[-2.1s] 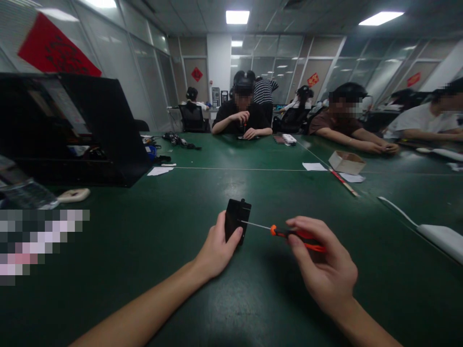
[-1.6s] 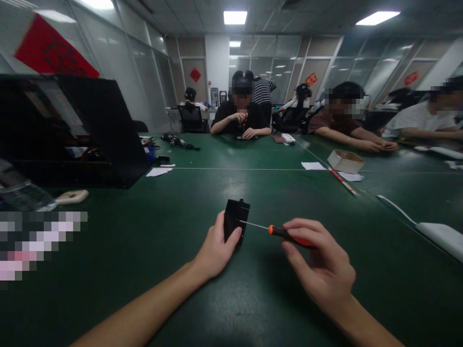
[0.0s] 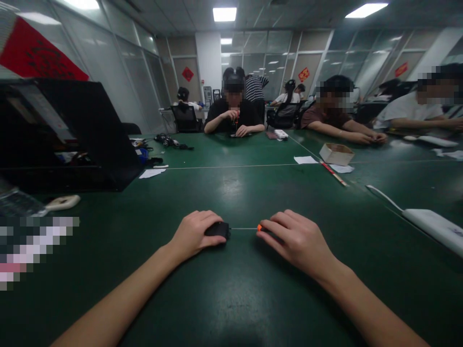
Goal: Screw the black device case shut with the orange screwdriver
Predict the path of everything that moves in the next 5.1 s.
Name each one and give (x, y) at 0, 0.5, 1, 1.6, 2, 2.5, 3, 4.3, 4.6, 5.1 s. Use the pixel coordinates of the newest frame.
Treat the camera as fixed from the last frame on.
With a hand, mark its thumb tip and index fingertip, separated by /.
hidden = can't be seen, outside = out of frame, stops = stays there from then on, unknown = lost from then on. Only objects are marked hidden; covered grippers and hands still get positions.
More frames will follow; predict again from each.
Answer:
orange and black screwdriver: (260, 227) (247, 241) (254, 229) (239, 230) (248, 227) (241, 224) (244, 225) (205, 258) stops
black device case lid: (216, 228) (219, 229) (218, 231) (221, 234) (222, 230) (227, 230) (228, 231) (196, 195) (206, 204) (228, 227)
black device case base with green circuit board: (217, 232) (220, 233) (219, 237) (222, 241) (223, 237) (227, 237) (228, 238) (242, 218) (234, 229) (233, 236)
left hand: (225, 238)/(223, 223) (228, 239)/(224, 225) (229, 241)/(228, 226) (225, 248)/(228, 221) (218, 237)/(219, 222) (223, 239)/(223, 223) (224, 239)/(225, 222) (192, 196)/(206, 194) (203, 211)/(215, 203) (224, 238)/(227, 218)
right hand: (261, 233)/(259, 226) (247, 236)/(246, 243) (256, 235)/(254, 230) (246, 234)/(244, 228) (253, 231)/(248, 224) (250, 229)/(245, 222) (251, 227)/(244, 223) (245, 226)/(248, 212) (240, 238)/(239, 222) (239, 243)/(244, 218)

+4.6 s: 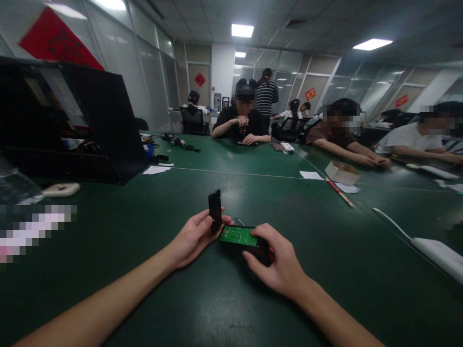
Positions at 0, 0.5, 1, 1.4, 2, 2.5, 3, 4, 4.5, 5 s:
black device case lid: (215, 210) (235, 237) (239, 242) (244, 244) (238, 244) (237, 244) (230, 234) (233, 228) (236, 232) (234, 233)
black device case base with green circuit board: (243, 240) (240, 248) (241, 251) (247, 251) (239, 251) (236, 243) (231, 234) (230, 228) (233, 233) (232, 234)
left hand: (213, 217)/(224, 210) (232, 249)/(235, 228) (234, 251)/(235, 229) (223, 235)/(234, 219) (221, 233)/(230, 227) (233, 244)/(230, 230) (233, 237)/(223, 212) (240, 240)/(242, 224) (244, 251)/(245, 249) (239, 246)/(246, 240)
right hand: (248, 251)/(250, 234) (246, 256)/(254, 230) (245, 258)/(251, 227) (249, 261)/(260, 237) (252, 243)/(249, 228) (243, 247)/(239, 232) (236, 244)/(234, 225) (233, 245)/(249, 249) (234, 248)/(241, 252) (235, 250)/(238, 257)

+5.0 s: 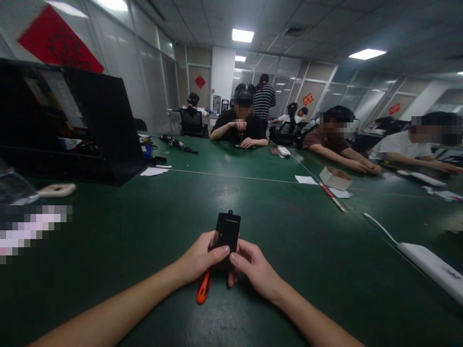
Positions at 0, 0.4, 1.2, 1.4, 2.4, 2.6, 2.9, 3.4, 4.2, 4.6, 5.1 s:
orange and black screwdriver: (206, 278) (206, 278) (234, 270) (254, 231) (256, 230) (254, 230) (249, 238) (255, 240) (256, 242) (251, 242) (248, 243)
black device case lid: (228, 236) (228, 237) (210, 214) (209, 215) (212, 218) (211, 218) (209, 216) (217, 222) (218, 225) (213, 222) (213, 222)
black device case base with green circuit board: (226, 237) (229, 238) (211, 218) (210, 219) (208, 219) (207, 219) (204, 217) (211, 222) (213, 224) (209, 222) (209, 221)
left hand: (232, 248)/(239, 243) (230, 240)/(234, 242) (219, 217)/(217, 217) (217, 216)/(215, 216) (219, 220)/(215, 218) (217, 218)/(213, 217) (215, 218)/(210, 217) (219, 223)/(217, 217) (219, 222)/(217, 224) (216, 219)/(214, 222) (217, 218)/(214, 221)
right hand: (228, 253)/(231, 259) (228, 252)/(235, 261) (234, 272)/(227, 264) (270, 246)/(269, 234) (275, 238)/(272, 227) (272, 238)/(267, 227) (261, 244)/(254, 239) (260, 243)/(266, 229) (263, 246)/(270, 233) (256, 250)/(267, 233) (253, 252)/(259, 239)

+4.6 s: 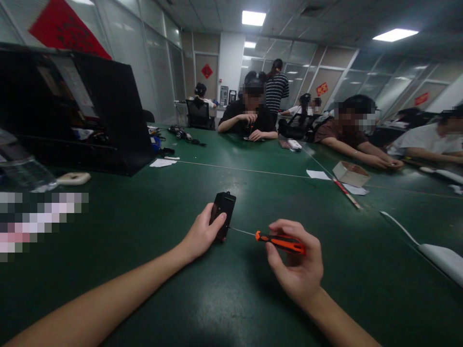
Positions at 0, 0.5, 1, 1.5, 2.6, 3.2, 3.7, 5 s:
orange and black screwdriver: (266, 238) (263, 238) (267, 235) (261, 236) (245, 239) (249, 241) (249, 245) (252, 244)
black device case base with green circuit board: (220, 215) (219, 214) (223, 219) (225, 219) (216, 208) (219, 209) (221, 211) (226, 227)
left hand: (227, 213)/(224, 216) (227, 211)/(224, 215) (231, 218)/(228, 218) (232, 221)/(228, 218) (223, 216)/(217, 204) (225, 220)/(219, 207) (225, 220)/(219, 207) (226, 222)/(241, 218)
right hand: (269, 245)/(283, 229) (266, 248)/(275, 235) (275, 244)/(288, 235) (270, 248)/(271, 244) (244, 241)/(241, 247) (243, 241)/(243, 246) (242, 245)/(244, 243) (237, 252)/(235, 238)

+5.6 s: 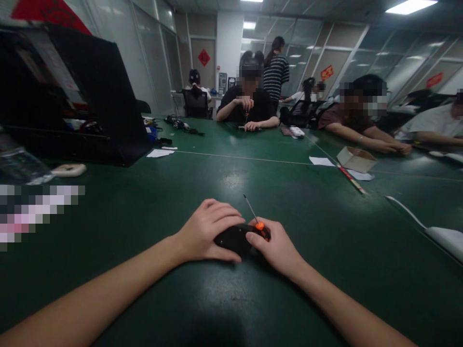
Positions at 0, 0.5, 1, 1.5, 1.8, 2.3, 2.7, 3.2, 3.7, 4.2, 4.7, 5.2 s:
orange and black screwdriver: (260, 227) (277, 203) (285, 208) (278, 210) (260, 224) (255, 223) (259, 227) (250, 228) (265, 222) (261, 219) (273, 228) (273, 228)
black device case lid: (234, 240) (237, 227) (231, 222) (231, 223) (230, 221) (233, 233) (227, 230) (236, 236) (237, 234) (232, 221) (208, 187) (207, 189)
black device case base with green circuit board: (236, 242) (237, 231) (233, 226) (233, 227) (231, 226) (234, 240) (228, 238) (236, 244) (236, 241) (236, 241) (235, 243) (232, 255)
left hand: (240, 256)/(244, 222) (244, 241)/(244, 210) (240, 230)/(233, 214) (239, 229)/(234, 217) (239, 229)/(237, 213) (240, 249)/(245, 224) (228, 240)/(231, 221) (235, 252)/(240, 227) (237, 248)/(240, 227) (233, 226)/(236, 215) (203, 180)/(216, 187) (203, 182)/(215, 186)
right hand: (246, 231)/(249, 237) (277, 208)/(268, 201) (289, 209)/(270, 207) (278, 213)/(265, 210) (260, 226)/(251, 221) (261, 225)/(251, 219) (262, 228)/(252, 221) (256, 233)/(245, 228) (262, 223)/(258, 220) (258, 223)/(256, 218) (238, 249)/(238, 243) (230, 297)/(231, 243)

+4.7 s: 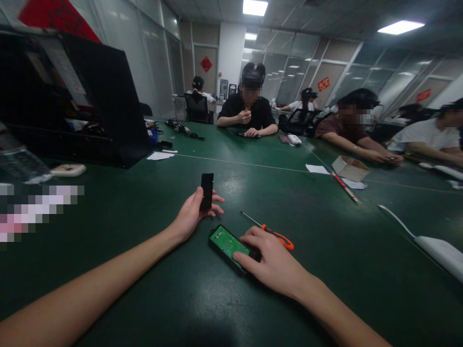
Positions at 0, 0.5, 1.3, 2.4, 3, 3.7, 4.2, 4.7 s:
black device case lid: (207, 192) (206, 194) (219, 201) (237, 230) (245, 221) (232, 235) (232, 229) (234, 222)
black device case base with green circuit board: (232, 248) (229, 260) (239, 225) (240, 236) (246, 228) (232, 238) (229, 232) (231, 224)
left hand: (203, 185)/(215, 192) (203, 187)/(214, 191) (217, 201)/(228, 196) (238, 241)/(241, 219) (225, 211)/(235, 203) (224, 209)/(229, 213) (235, 224)/(231, 202) (241, 232)/(243, 222)
right hand: (235, 254)/(235, 248) (226, 302)/(228, 248) (251, 237)/(249, 223) (249, 246)/(260, 215) (255, 238)/(258, 222) (242, 241)/(239, 223) (240, 238)/(246, 232) (236, 242)/(250, 245)

